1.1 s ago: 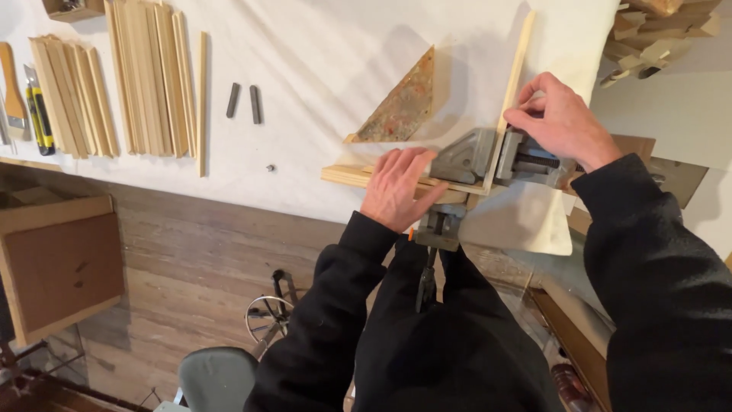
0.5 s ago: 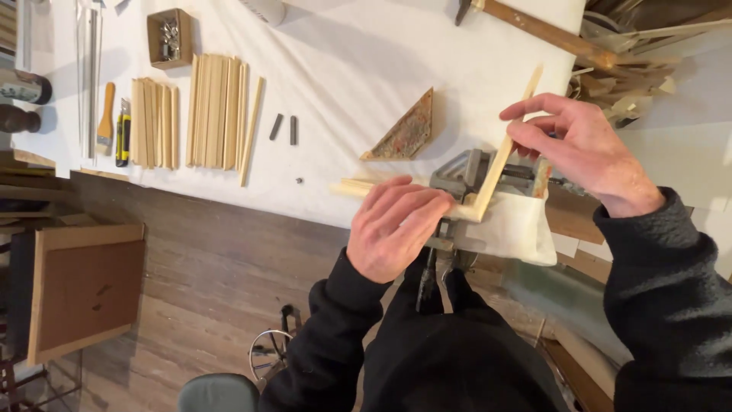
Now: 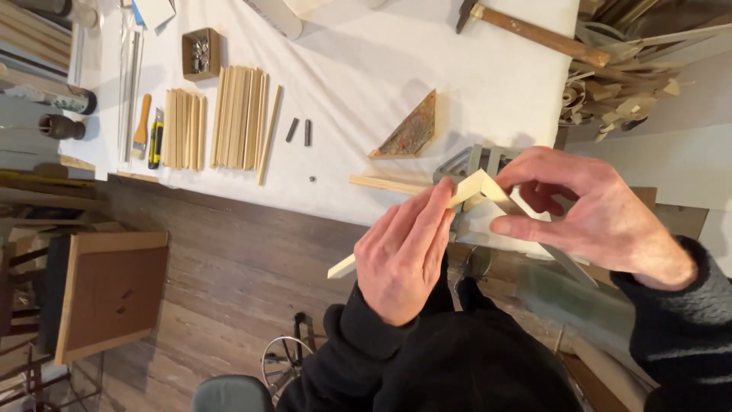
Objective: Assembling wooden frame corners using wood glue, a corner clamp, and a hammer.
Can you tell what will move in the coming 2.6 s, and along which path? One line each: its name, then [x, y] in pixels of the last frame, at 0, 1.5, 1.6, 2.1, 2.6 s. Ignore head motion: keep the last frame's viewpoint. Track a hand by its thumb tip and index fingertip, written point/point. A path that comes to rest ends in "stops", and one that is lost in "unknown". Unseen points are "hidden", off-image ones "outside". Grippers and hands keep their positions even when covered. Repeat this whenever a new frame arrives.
L-shaped wooden frame corner: [480, 182] [482, 243] [435, 247] [328, 211] [341, 180]
left hand: [451, 211]/[445, 175] [445, 273]/[435, 244] [415, 279]/[399, 252] [314, 283]/[301, 279] [338, 236]/[330, 234]
right hand: [500, 230]/[491, 197] [574, 222]/[556, 216] [589, 242]/[574, 236] [367, 240]/[370, 253] [330, 188]/[338, 186]

